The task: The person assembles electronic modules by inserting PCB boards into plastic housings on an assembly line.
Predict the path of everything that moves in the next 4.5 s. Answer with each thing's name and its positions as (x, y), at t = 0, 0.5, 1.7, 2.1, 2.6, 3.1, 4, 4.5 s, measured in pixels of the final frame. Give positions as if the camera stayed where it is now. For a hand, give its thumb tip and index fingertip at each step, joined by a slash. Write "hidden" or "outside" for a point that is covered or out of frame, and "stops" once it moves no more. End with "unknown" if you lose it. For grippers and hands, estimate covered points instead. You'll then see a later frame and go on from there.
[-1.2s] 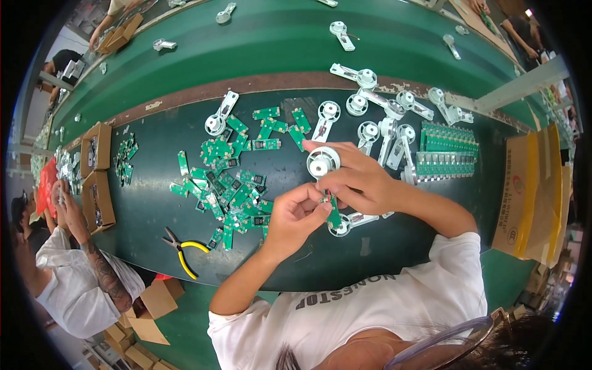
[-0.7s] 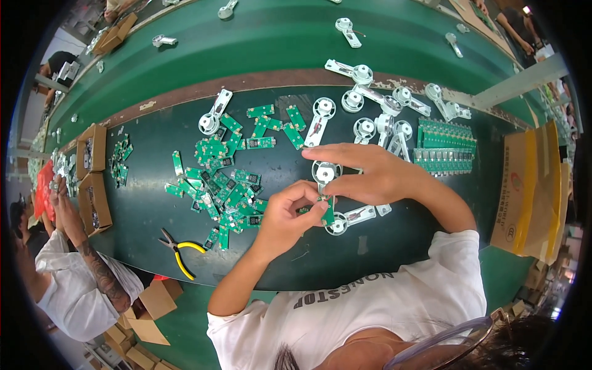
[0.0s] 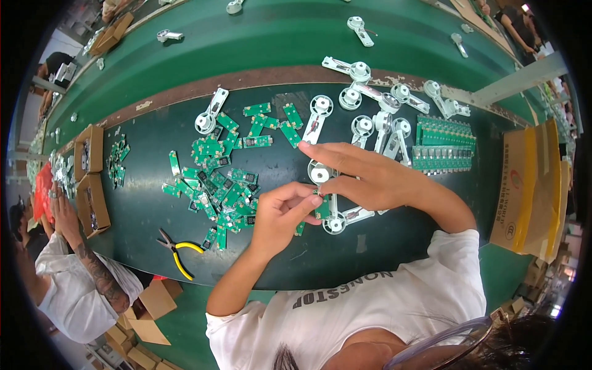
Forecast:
white plastic fan housing: (320, 178) (322, 183) (316, 183) (309, 34) (372, 5) stops
small green circuit board: (323, 207) (326, 209) (320, 204) (313, 48) (369, 9) stops
white plastic fan housing: (360, 31) (360, 31) (360, 31) (360, 31) (360, 31) (449, 43) (308, 153) (312, 158)
small green circuit board: hidden hidden hidden hidden hidden (268, 182) (292, 184) (270, 187)
left hand: (316, 198)/(320, 196) (320, 200)/(321, 201) (322, 203)/(290, 158) (310, 198)/(281, 154) (282, 207)/(279, 189) (276, 190)/(270, 183) (313, 194)/(304, 189) (288, 182)/(285, 181)
right hand: (335, 193)/(328, 184) (336, 195)/(331, 186) (324, 214)/(297, 184) (305, 52)/(287, 37) (400, 42)/(400, 23) (404, 40)/(411, 28) (299, 171)/(297, 138) (310, 171)/(285, 166)

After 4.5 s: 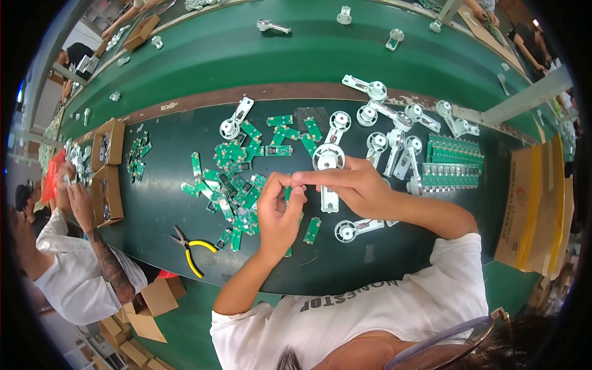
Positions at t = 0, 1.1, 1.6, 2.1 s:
white plastic fan housing: (328, 169) (332, 153) (334, 159) (336, 162)
small green circuit board: (288, 193) (302, 181) (308, 191) (312, 186)
left hand: (305, 189)/(302, 189) (303, 189)/(301, 176) (309, 192)/(305, 190) (316, 195)/(307, 190)
right hand: (326, 180)/(304, 174) (318, 184)/(320, 181) (319, 188)/(319, 183) (317, 194)/(318, 188)

